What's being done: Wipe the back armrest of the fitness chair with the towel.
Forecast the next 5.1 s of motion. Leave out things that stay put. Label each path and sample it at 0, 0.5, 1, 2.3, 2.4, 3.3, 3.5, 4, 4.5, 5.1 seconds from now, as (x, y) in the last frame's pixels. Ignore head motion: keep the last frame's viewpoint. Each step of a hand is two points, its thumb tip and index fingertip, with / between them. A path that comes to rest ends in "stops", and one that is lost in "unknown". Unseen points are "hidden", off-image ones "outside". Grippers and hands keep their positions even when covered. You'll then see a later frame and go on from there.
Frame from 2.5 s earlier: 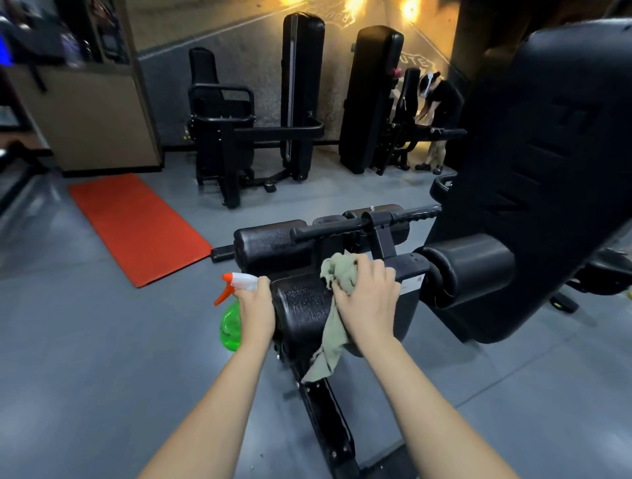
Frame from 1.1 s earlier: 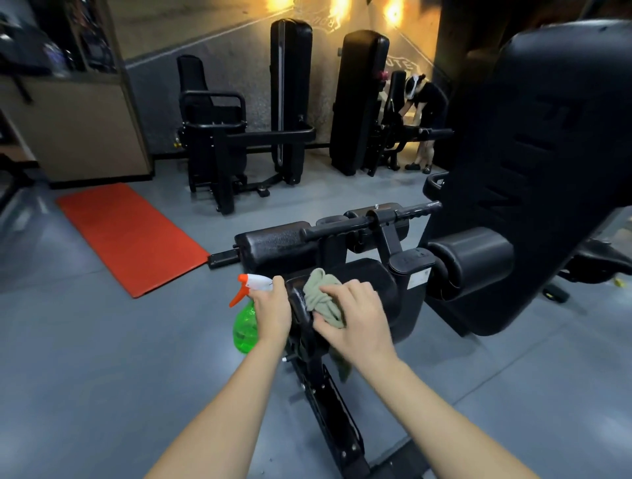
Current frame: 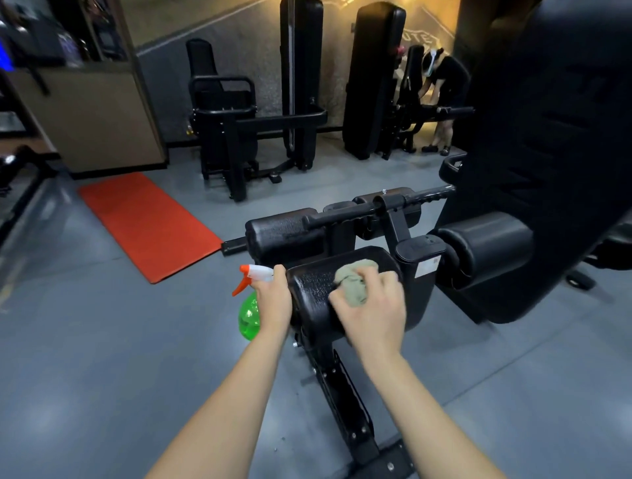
green spray bottle: (253, 304) (252, 307) (252, 306) (251, 304) (251, 304) (251, 287) (253, 291) stops
pale green towel: (354, 282) (371, 288) (385, 279) (335, 285) (325, 305) (385, 292) (385, 279) (389, 287) (390, 282) (380, 295)
left hand: (278, 272)/(253, 273) (278, 272)/(262, 276) (277, 272)/(260, 272) (277, 273)/(267, 279) (279, 272)/(269, 275) (314, 268)/(315, 258) (305, 272)/(309, 256) (298, 267)/(293, 268) (297, 260)/(293, 260) (295, 265)/(279, 264)
right hand: (341, 292)/(350, 276) (365, 275)/(380, 266) (375, 283)/(387, 270) (337, 304)/(331, 278) (331, 323)/(321, 298) (391, 261)/(391, 245) (384, 272)/(391, 254) (396, 264)/(397, 248) (393, 267)/(400, 252) (387, 279)/(391, 260)

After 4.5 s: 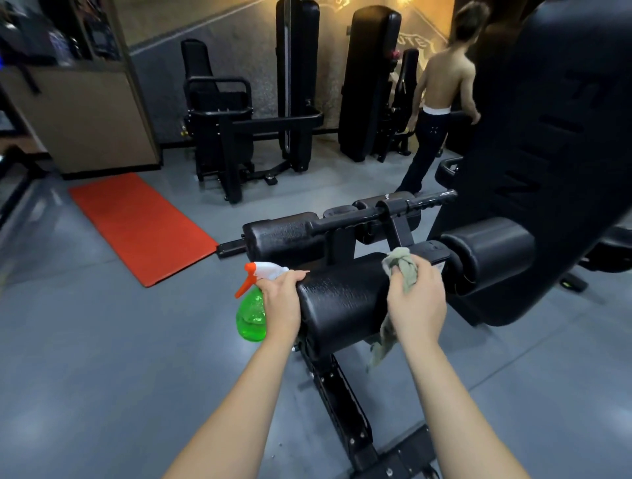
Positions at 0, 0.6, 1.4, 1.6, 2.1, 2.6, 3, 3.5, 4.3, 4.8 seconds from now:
pale green towel: (396, 288) (386, 302) (305, 309) (366, 301) (335, 291) (380, 267) (383, 289) (342, 300) (362, 291) (370, 287)
left hand: (302, 267)/(297, 267) (300, 272)/(282, 271) (298, 273)/(284, 269) (297, 272)/(279, 272) (295, 270)/(276, 277) (312, 274)/(313, 271) (303, 271)/(297, 274) (302, 272)/(291, 276) (297, 271)/(280, 274) (290, 276)/(285, 271)
right hand: (399, 274)/(405, 259) (393, 286)/(397, 266) (308, 325)/(298, 294) (372, 286)/(370, 261) (341, 305)/(333, 277) (378, 271)/(385, 247) (381, 283)/(387, 259) (352, 315)/(342, 286) (359, 272)/(360, 255) (369, 261)/(369, 248)

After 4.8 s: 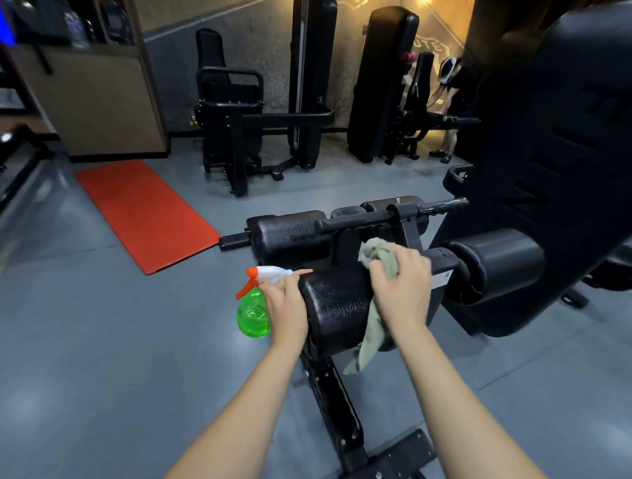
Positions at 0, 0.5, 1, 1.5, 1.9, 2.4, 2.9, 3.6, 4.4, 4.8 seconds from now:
pale green towel: (376, 291) (403, 299) (363, 315) (341, 312) (333, 309) (337, 306) (331, 311) (389, 308) (338, 321) (366, 333)
left hand: (296, 275)/(291, 270) (296, 274)/(282, 273) (291, 274)/(277, 277) (289, 277)/(275, 277) (290, 276)/(276, 277) (288, 276)/(276, 279) (288, 276)/(275, 282) (288, 275)/(268, 280) (288, 277)/(264, 279) (288, 275)/(271, 284)
right hand: (377, 265)/(378, 252) (404, 292)/(411, 267) (373, 317)/(374, 283) (350, 320)/(344, 280) (335, 331)/(328, 290) (339, 329)/(329, 291) (334, 335)/(323, 298) (387, 317)/(388, 285) (351, 347)/(335, 311) (360, 351)/(359, 321)

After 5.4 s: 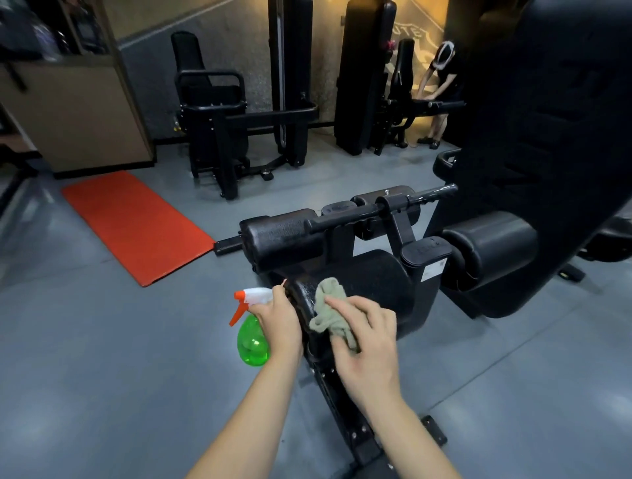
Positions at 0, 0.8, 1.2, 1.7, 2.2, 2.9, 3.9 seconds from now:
green spray bottle: (253, 329) (249, 310) (248, 310) (250, 313) (250, 315) stops
pale green towel: (331, 312) (340, 279) (321, 305) (297, 304) (326, 287) (351, 301) (293, 323)
left hand: (280, 289)/(266, 296) (293, 270)/(272, 271) (287, 274)/(286, 270) (282, 285)/(296, 281) (277, 281)/(262, 285) (277, 280)/(260, 283) (277, 280)/(264, 288)
right hand: (340, 331)/(331, 296) (338, 250)/(346, 235) (323, 309)/(320, 281) (293, 325)/(294, 298) (323, 297)/(330, 279) (354, 296)/(347, 261) (298, 342)/(292, 317)

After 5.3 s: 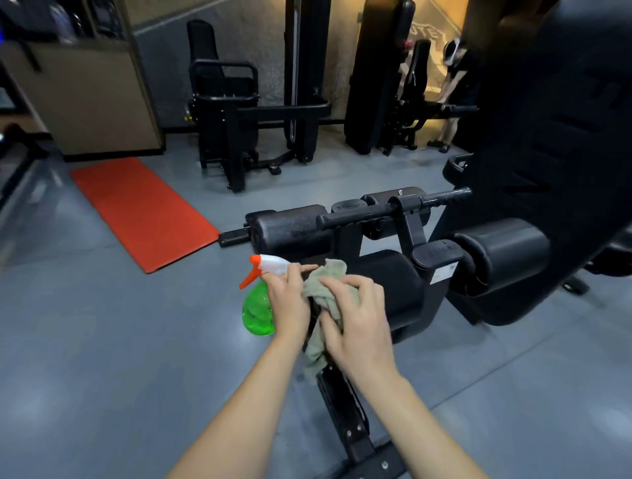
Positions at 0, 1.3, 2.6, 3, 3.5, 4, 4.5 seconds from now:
green spray bottle: (261, 297) (264, 309) (259, 302) (261, 307) (262, 308) (260, 309) (262, 314)
pale green towel: (327, 299) (386, 263) (347, 277) (397, 258) (390, 258) (405, 260) (420, 273)
left hand: (297, 269)/(294, 266) (280, 269)/(270, 274) (312, 276)/(303, 268) (311, 266)/(279, 277) (311, 264)/(280, 273) (307, 266)/(270, 269) (306, 266)/(272, 273)
right hand: (329, 312)/(325, 279) (389, 258)/(399, 240) (352, 293)/(361, 260) (400, 268)/(406, 242) (395, 271)/(403, 243) (411, 272)/(420, 249) (423, 284)/(434, 262)

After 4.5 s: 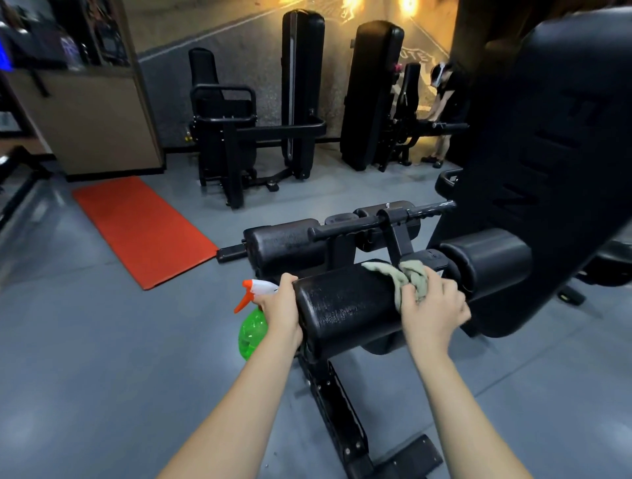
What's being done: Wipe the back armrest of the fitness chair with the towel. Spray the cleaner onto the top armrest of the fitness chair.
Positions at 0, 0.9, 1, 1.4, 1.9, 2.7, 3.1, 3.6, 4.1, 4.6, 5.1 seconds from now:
green spray bottle: (256, 322) (253, 329) (256, 331) (253, 332) (247, 328) (290, 426) (489, 450) (629, 390) (609, 384) (567, 349) (592, 294)
pale green towel: (406, 281) (365, 286) (343, 305) (375, 294) (399, 310) (357, 380) (513, 450) outside (564, 310) (526, 275) (576, 320)
left hand: (298, 275)/(266, 283) (313, 300)/(282, 287) (313, 292)/(281, 294) (303, 278)/(266, 297) (303, 273)/(255, 294) (318, 351)/(325, 366) (525, 395)/(513, 413) outside (565, 273)/(558, 296) (523, 255)/(534, 258) (593, 291)/(576, 289)
right hand: (409, 290)/(419, 269) (373, 295)/(385, 270) (346, 326)/(353, 292) (375, 312)/(384, 282) (401, 320)/(420, 300) (364, 377)/(382, 358) (527, 455)/(496, 412) (609, 423)/(615, 375) (593, 371)/(581, 340) (556, 323)/(549, 324) (573, 259)/(548, 261)

